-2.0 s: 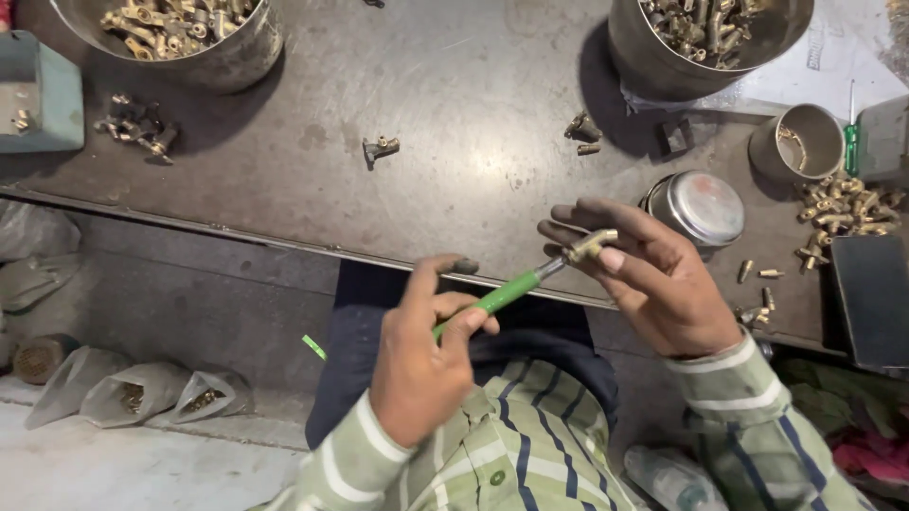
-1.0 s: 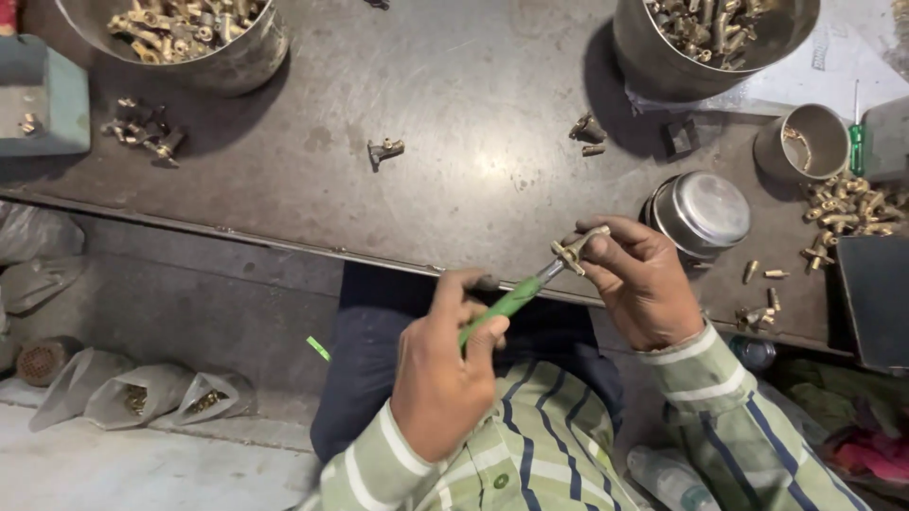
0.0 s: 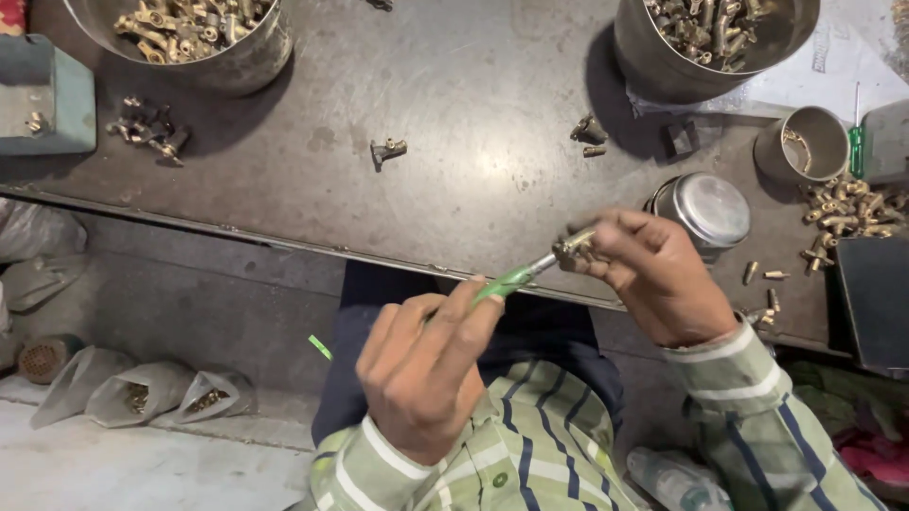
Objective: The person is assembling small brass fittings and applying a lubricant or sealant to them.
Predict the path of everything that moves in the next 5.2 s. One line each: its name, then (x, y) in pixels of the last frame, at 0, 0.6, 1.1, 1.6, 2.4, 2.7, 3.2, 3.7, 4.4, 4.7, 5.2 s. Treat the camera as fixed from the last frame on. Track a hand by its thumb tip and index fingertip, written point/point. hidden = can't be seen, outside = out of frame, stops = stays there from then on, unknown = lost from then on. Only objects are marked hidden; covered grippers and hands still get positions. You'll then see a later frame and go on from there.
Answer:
green-handled tool: (500, 288) (517, 303) (500, 294) (512, 255) (449, 268) (504, 256) (523, 260) (452, 271) (516, 259) (503, 299) (493, 298)
brass valve fitting: (575, 246) (632, 229) (573, 256) (596, 237) hidden hidden hidden hidden hidden hidden hidden
brass valve fitting: (588, 132) (588, 132) (588, 132) (588, 132) (588, 132) (588, 132) (588, 132) (589, 131) (558, 221) (562, 264) (561, 258)
small tapered brass plug: (594, 150) (594, 150) (594, 150) (594, 150) (591, 147) (570, 210) (571, 231) (519, 206) hidden hidden hidden
left hand: (464, 310)/(488, 285) (498, 315)/(481, 262) (468, 318)/(475, 286) (499, 262)/(503, 206) (436, 285)/(419, 239) (494, 273)/(482, 227) (488, 294)/(529, 237) (451, 284)/(424, 237) (472, 316)/(501, 254) (481, 328)/(499, 297) (452, 326)/(473, 290)
right hand: (624, 229)/(581, 221) (665, 223)/(647, 204) (600, 246)/(581, 239) (654, 225)/(626, 223) (594, 164)/(593, 147) (574, 231)/(575, 205) (579, 253)/(570, 225) (587, 114)/(608, 104) (565, 250)/(567, 232) (575, 247)/(562, 255) (582, 262)/(569, 246)

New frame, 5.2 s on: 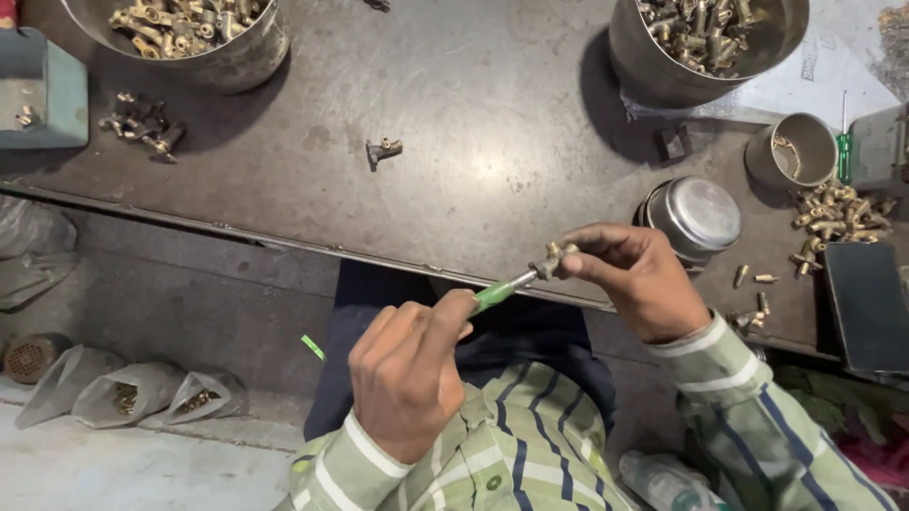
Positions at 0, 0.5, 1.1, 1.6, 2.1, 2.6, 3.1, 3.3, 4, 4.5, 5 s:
green-handled tool: (486, 298) (488, 307) (502, 305) (510, 311) (493, 309) (516, 329) (541, 308) (599, 341) (623, 375) (617, 370) (518, 268)
brass valve fitting: (555, 260) (560, 258) (574, 256) (594, 241) (571, 258) (611, 238) hidden hidden hidden hidden hidden
small tapered brass plug: hidden hidden hidden (572, 257) (577, 261) (582, 265) (587, 226) (549, 237) (551, 273) (544, 260) (574, 185)
left hand: (445, 326)/(465, 290) (467, 323)/(459, 282) (485, 324)/(475, 271) (491, 319)/(489, 279) (480, 318)/(463, 271) (499, 322)/(510, 287) (543, 330)/(500, 249) (525, 344)/(501, 239) (490, 306)/(551, 220) (461, 309)/(533, 232) (501, 301)/(468, 254)
right hand: (576, 264)/(563, 248) (578, 262)/(564, 254) (592, 251)/(577, 246) (617, 236)/(599, 230) (590, 259)/(573, 249) (637, 233)/(620, 225) (561, 286)/(531, 276) (587, 288)/(560, 269) (590, 310)/(553, 287) (588, 303)/(555, 275) (565, 251)/(545, 235)

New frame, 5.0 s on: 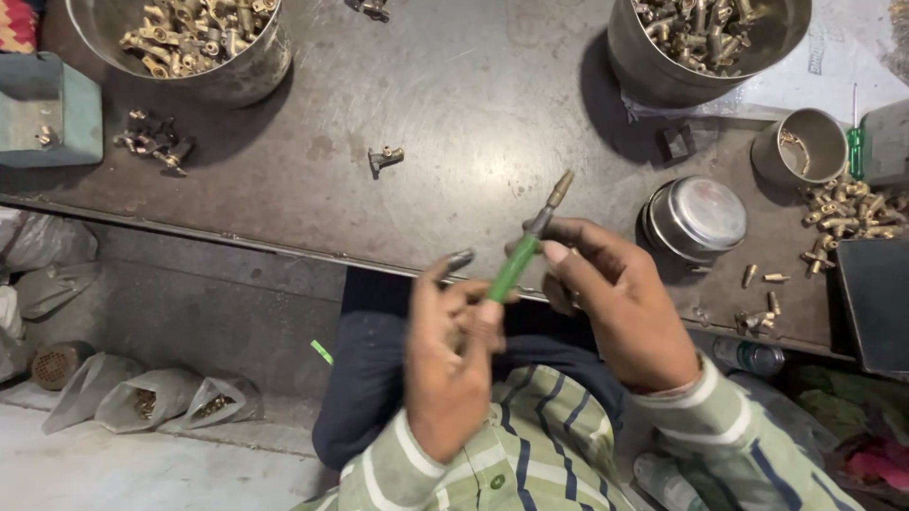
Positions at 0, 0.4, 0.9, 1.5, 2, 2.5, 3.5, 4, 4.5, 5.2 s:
green-handled tool: (511, 271) (515, 293) (495, 283) (498, 298) (495, 309) (511, 312) (476, 311) (513, 256) (345, 284) (351, 258)
brass valve fitting: hidden (600, 230) (572, 244) (577, 259) (571, 252) (635, 211) (548, 293) hidden hidden hidden
small tapered brass plug: (561, 187) (584, 246) hidden hidden hidden (583, 244) hidden hidden hidden hidden
brass valve fitting: (384, 159) (384, 159) (384, 159) (384, 159) (384, 159) (384, 159) (384, 159) (384, 159) (381, 159) (434, 153)
left hand: (495, 304)/(462, 258) (481, 324)/(491, 285) (438, 306)/(471, 282) (476, 317)/(468, 287) (480, 324)/(476, 289) (485, 316)/(490, 280) (457, 313)/(460, 263) (494, 274)/(479, 220) (333, 304)/(305, 276) (344, 275)/(317, 248)
right hand: (557, 252)/(538, 237) (627, 217)/(600, 200) (602, 231)/(582, 237) (602, 239)/(580, 225) (593, 243)/(576, 231) (655, 208)/(631, 201) (637, 229)/(614, 216) (590, 231)/(578, 230) (393, 157)/(384, 138) (419, 61)/(421, 53)

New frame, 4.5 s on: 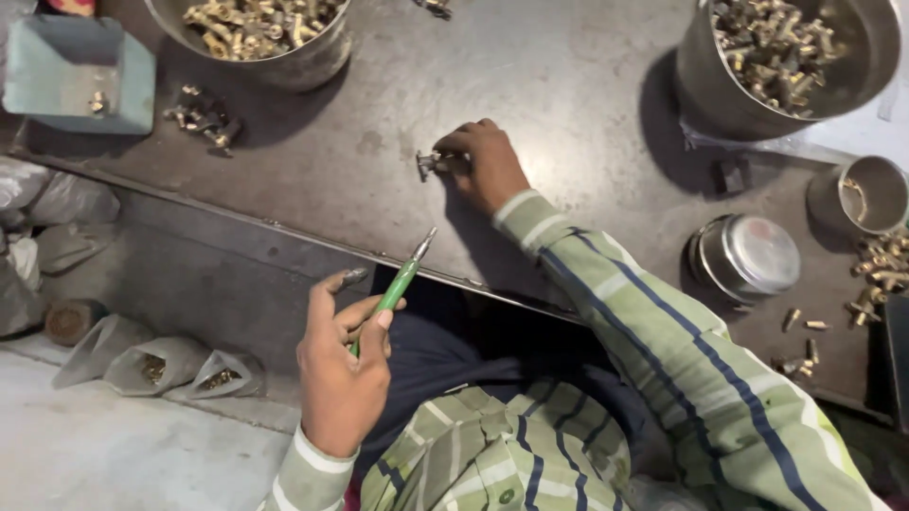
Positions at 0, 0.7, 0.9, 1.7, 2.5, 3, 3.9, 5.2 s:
green-handled tool: (395, 291) (404, 265) (388, 260) (387, 241) (376, 238) (372, 234) (503, 270) (524, 333)
brass valve fitting: (436, 163) (491, 163) (491, 163) (489, 180) (507, 173) hidden hidden hidden
brass valve fitting: hidden outside outside outside (531, 159) hidden hidden hidden
brass valve fitting: hidden outside outside outside outside outside (558, 224) (666, 270)
left hand: (383, 310)/(356, 278) (396, 282)/(370, 251) (381, 277)/(354, 248) (378, 258)/(353, 232) (367, 253)/(345, 232) (366, 249)/(342, 226) (490, 295)/(479, 247) (512, 346)/(490, 290)
right hand: (446, 161)/(440, 141) (487, 67)/(489, 59) outside (500, 197)/(485, 167) (529, 176)/(517, 167) outside (580, 240)/(569, 235) (680, 249)/(642, 252)

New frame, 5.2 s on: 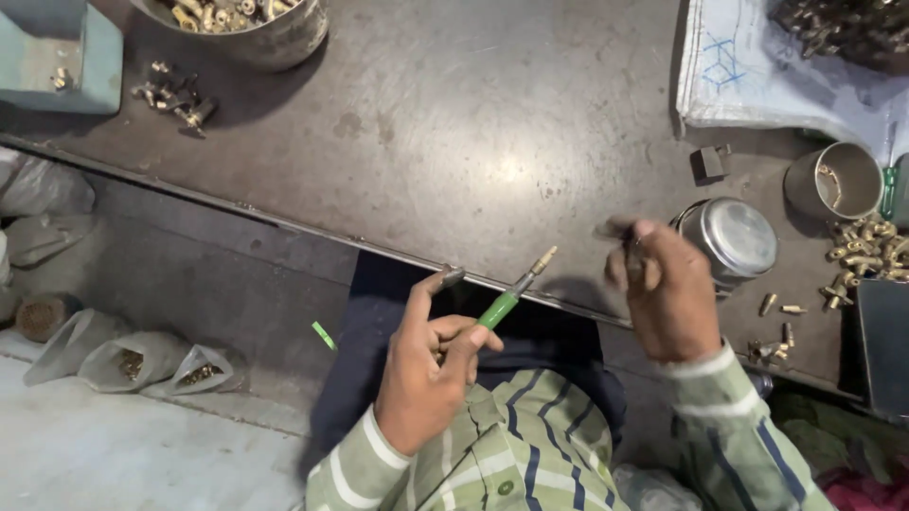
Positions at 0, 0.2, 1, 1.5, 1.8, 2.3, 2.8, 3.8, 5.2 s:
green-handled tool: (493, 315) (514, 323) (636, 398) (627, 374) (511, 279) (534, 299) (503, 318) (501, 292) (524, 289)
brass valve fitting: (635, 253) hidden hidden hidden hidden (596, 265) (583, 281) (568, 258) (574, 257)
small tapered brass plug: (544, 260) (577, 258) (564, 287) (570, 251) (571, 206) hidden hidden hidden hidden
left hand: (480, 328)/(460, 273) (519, 335)/(472, 263) (467, 326)/(560, 265) (510, 309)/(525, 228) (490, 307)/(473, 267) (486, 327)/(531, 294) (470, 323)/(460, 274) (462, 309)/(475, 284) (488, 311)/(510, 276)
right hand: (648, 231)/(612, 235) (552, 298)/(526, 295) (609, 332)/(574, 299) (610, 306)/(577, 281) (568, 268)/(548, 252) (638, 251)/(611, 232) (612, 283)/(595, 246) (595, 254)/(576, 244) (618, 251)/(587, 249)

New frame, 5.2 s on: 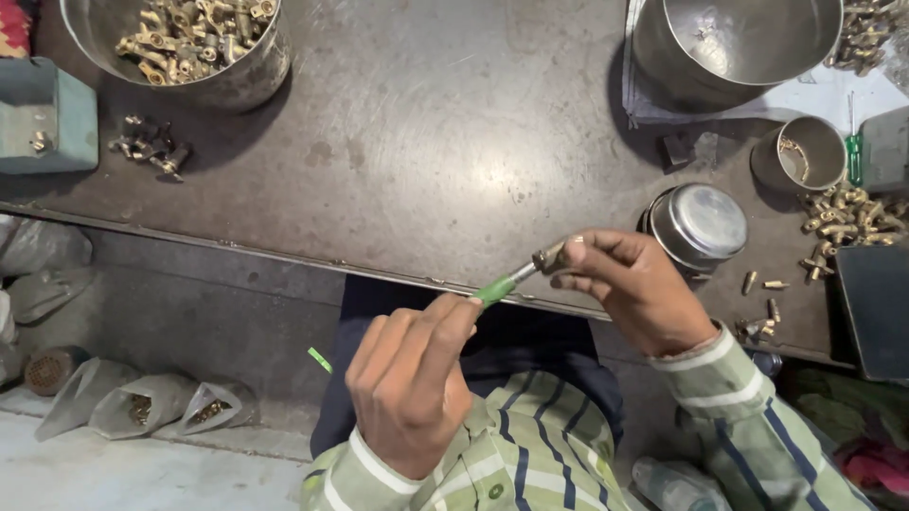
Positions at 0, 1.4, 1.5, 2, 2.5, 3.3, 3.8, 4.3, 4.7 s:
green-handled tool: (486, 298) (497, 340) (504, 343) (483, 333) (504, 311) (455, 273) (434, 269) (451, 267) (469, 298)
brass valve fitting: (554, 257) (593, 278) (595, 290) (574, 288) (560, 304) (684, 52) (675, 60) hidden hidden
left hand: (456, 322)/(469, 287) (473, 348)/(458, 290) (481, 349)/(459, 292) (467, 343)/(447, 291) (485, 308)/(485, 257) (447, 292)/(422, 254) (422, 286)/(393, 253) (439, 284)/(414, 247) (453, 309)/(427, 266)
right hand: (585, 248)/(557, 250) (621, 273)/(575, 271) (653, 266)/(587, 289) (580, 288)/(572, 266) (642, 265)/(625, 244) (794, 32)/(790, 32) (692, 58)/(689, 44) unknown

